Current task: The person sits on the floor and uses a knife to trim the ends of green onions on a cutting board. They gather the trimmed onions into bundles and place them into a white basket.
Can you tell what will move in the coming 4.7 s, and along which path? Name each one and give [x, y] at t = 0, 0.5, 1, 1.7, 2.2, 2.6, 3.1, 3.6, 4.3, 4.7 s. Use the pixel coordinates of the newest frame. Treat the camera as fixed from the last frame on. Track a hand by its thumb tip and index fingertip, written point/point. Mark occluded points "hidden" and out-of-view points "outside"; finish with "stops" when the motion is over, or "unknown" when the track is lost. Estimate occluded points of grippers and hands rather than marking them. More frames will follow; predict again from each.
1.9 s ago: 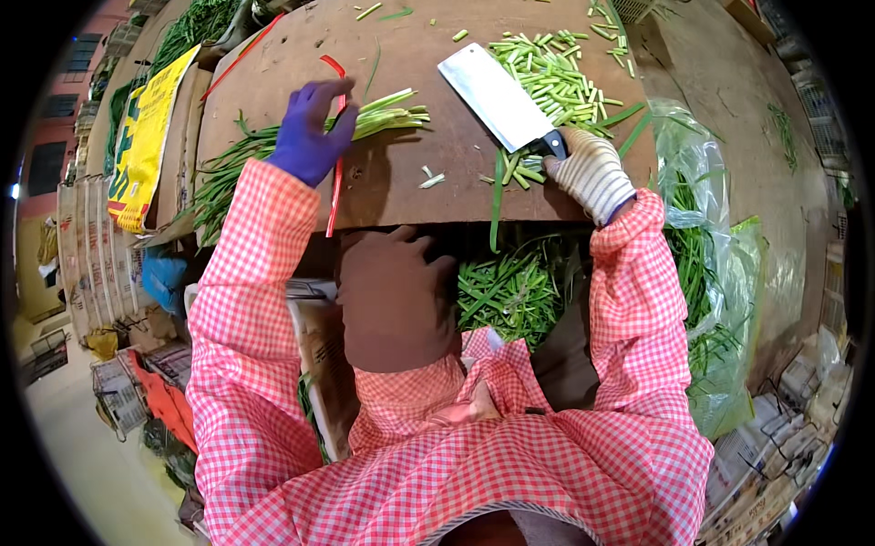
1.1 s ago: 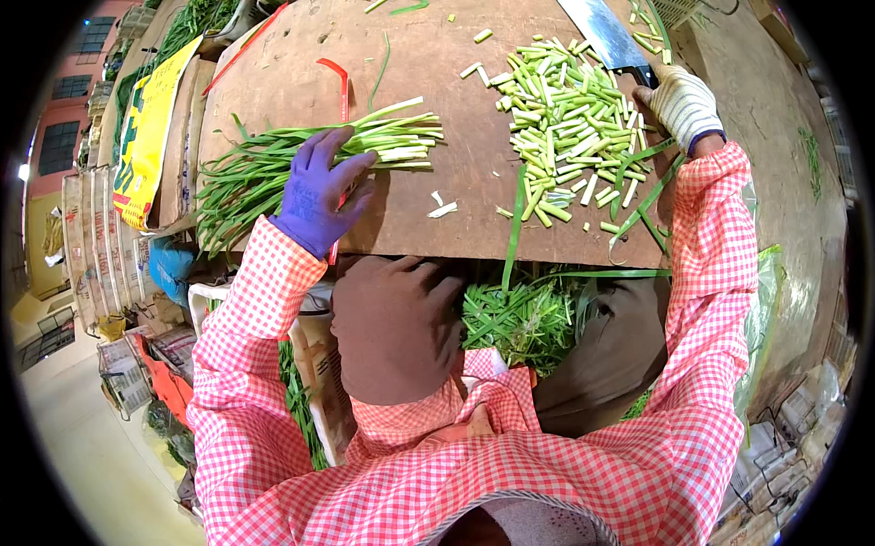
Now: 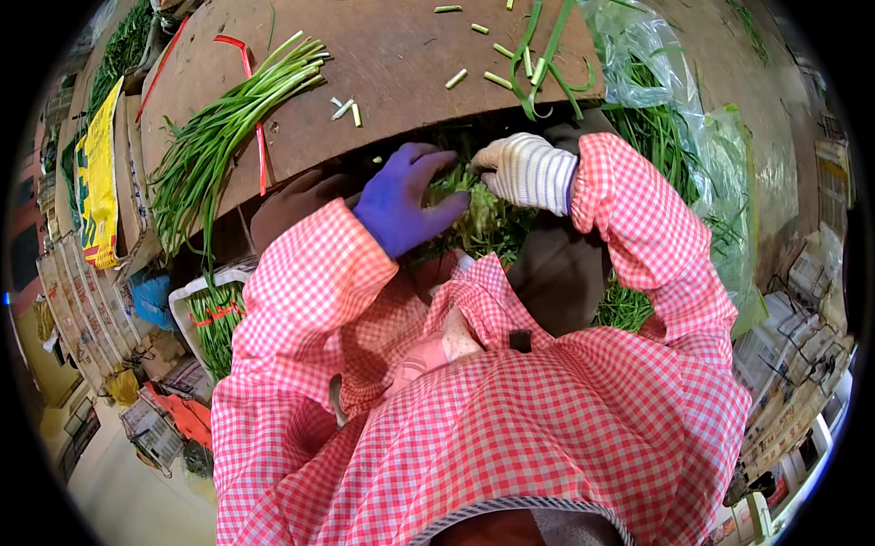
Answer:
pile of chopped stem ends: [479, 212] [481, 194] stops
few loose long green leaves: [544, 57] [544, 57] [544, 57] [576, 118] [579, 234] hidden hidden hidden hidden hidden
clear plastic bag: [645, 89] [645, 89] [645, 89] [645, 89] [645, 89] [640, 127] [639, 117] [660, 103] [643, 88] [647, 74]
left hand: [457, 204]/[450, 158] [435, 113]/[416, 67] outside [495, 142]/[506, 130] [504, 151]/[521, 123] [619, 136]/[616, 120] [587, 15]/outside [604, 18]/outside [618, 36]/[651, 6] [612, 53]/[646, 22]
right hand: [489, 174]/[484, 167] [564, 151]/[554, 140] [576, 131]/[559, 119] [618, 160]/[608, 144] [601, 210]/[601, 200] [656, 147]/[652, 139] [690, 140]/[695, 135] [583, 125]/[612, 83] [606, 112]/[631, 79] [622, 100]/[639, 93]

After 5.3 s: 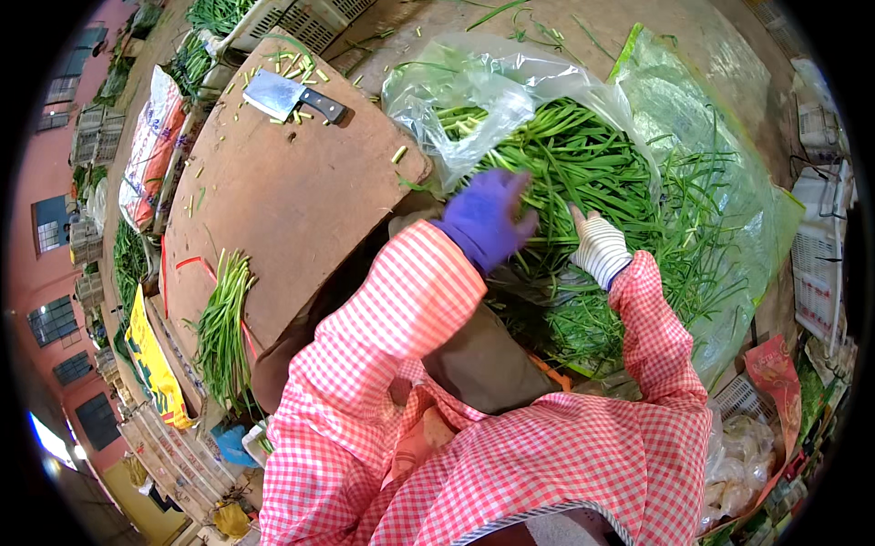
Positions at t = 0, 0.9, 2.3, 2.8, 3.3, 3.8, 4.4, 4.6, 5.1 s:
large bunch of untrimmed green onions: hidden [515, 234] [515, 226] [542, 194] [542, 213] [563, 211] [569, 219] [572, 216] [724, 204]
left hand: [532, 216]/[525, 172] [489, 230]/[466, 188] [449, 155]/[467, 146] [475, 171]/[472, 161] [507, 162]/[501, 149] [517, 153]/[504, 143] [545, 188]/[542, 168] [545, 199]/[546, 182] [529, 209]/[536, 185]
right hand: [577, 256]/[578, 205] [488, 218]/[480, 168] [485, 214]/[481, 136] [528, 166]/[538, 111] [521, 208]/[530, 136] [544, 176]/[562, 140] [549, 185]/[558, 154] [554, 179]/[564, 151] unknown

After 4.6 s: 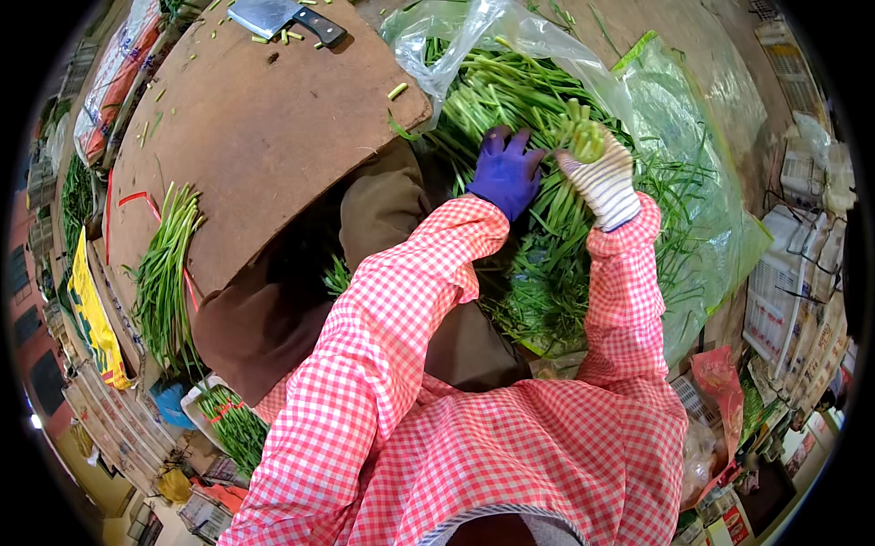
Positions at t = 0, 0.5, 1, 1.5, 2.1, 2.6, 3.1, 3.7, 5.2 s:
large bunch of untrimmed green onions: [567, 191] [743, 217] [847, 313] hidden [155, 227] [76, 229] [104, 218] [118, 321] [252, 370]
left hand: [534, 170]/[539, 153] [513, 176]/[523, 154] [575, 455]/[610, 349] unknown

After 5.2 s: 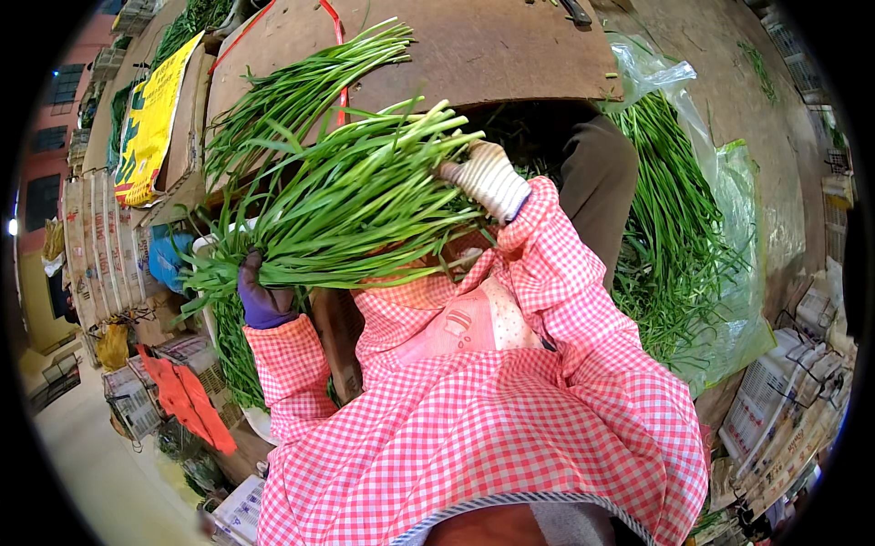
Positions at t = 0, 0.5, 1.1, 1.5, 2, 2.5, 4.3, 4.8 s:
large bunch of untrimmed green onions: [349, 205] [357, 204] [362, 200] [358, 191] [369, 180] [372, 181] [364, 194] [368, 194]
left hand: [256, 256]/[257, 234] [276, 255]/[281, 245] [275, 257]/[288, 238] [282, 263]/[296, 248] [293, 247]/[307, 236] [295, 245]/[307, 230] [313, 258]/[314, 239] [329, 263]/[324, 244]
right hand: [435, 168]/[449, 150] [602, 117]/[608, 105] [523, 130]/[523, 123] [523, 163]/[520, 136] [529, 126]/[528, 116] [511, 118]/[512, 115] [469, 126]/[483, 115] [426, 139]/[439, 137]

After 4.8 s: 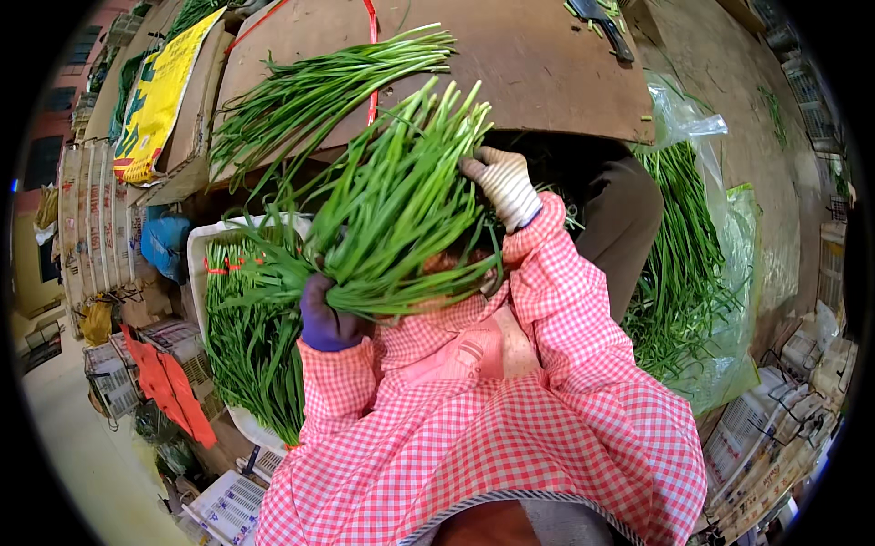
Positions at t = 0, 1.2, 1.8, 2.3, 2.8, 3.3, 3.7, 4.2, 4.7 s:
large bunch of untrimmed green onions: [390, 212] [382, 234] [395, 229] [399, 230] [395, 230] [398, 235] [398, 242] [396, 231] [392, 226]
left hand: [343, 281]/[338, 259] [298, 296]/[303, 270] [300, 281]/[311, 256] [310, 285]/[312, 263] [315, 291]/[311, 272] [300, 293]/[311, 276] [299, 290]/[312, 265] [308, 267]/[319, 244] [322, 267]/[323, 252]
right hand: [457, 161]/[467, 159] [569, 175]/[579, 183] [497, 184]/[495, 175] [534, 180]/[537, 180] [488, 168]/[510, 110] [575, 154]/[576, 147] [482, 154]/[486, 140] [517, 197]/[522, 190] [472, 193]/[496, 179]

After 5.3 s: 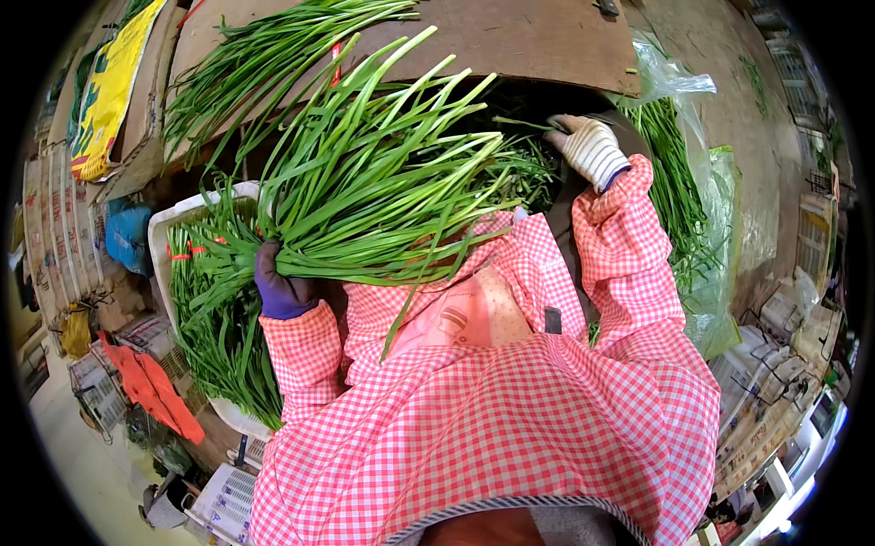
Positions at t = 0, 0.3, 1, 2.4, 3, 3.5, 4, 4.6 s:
large bunch of untrimmed green onions: [366, 188] [364, 191] [366, 190] [365, 193] [354, 199] [358, 193] [344, 198] [347, 195]
left hand: [293, 246]/[288, 238] [281, 240]/[289, 227] [305, 252]/[295, 236] [293, 254]/[290, 247] [285, 263]/[280, 248] [290, 263]/[281, 251] [268, 255]/[265, 245] [275, 255]/[273, 245]
right hand: [549, 131]/[552, 120] [492, 153]/[501, 156] [444, 171]/[460, 151] [536, 126]/[542, 105] [393, 117]/[399, 104] [551, 125]/[551, 115] [524, 129]/[522, 126] [444, 106]/[454, 78]

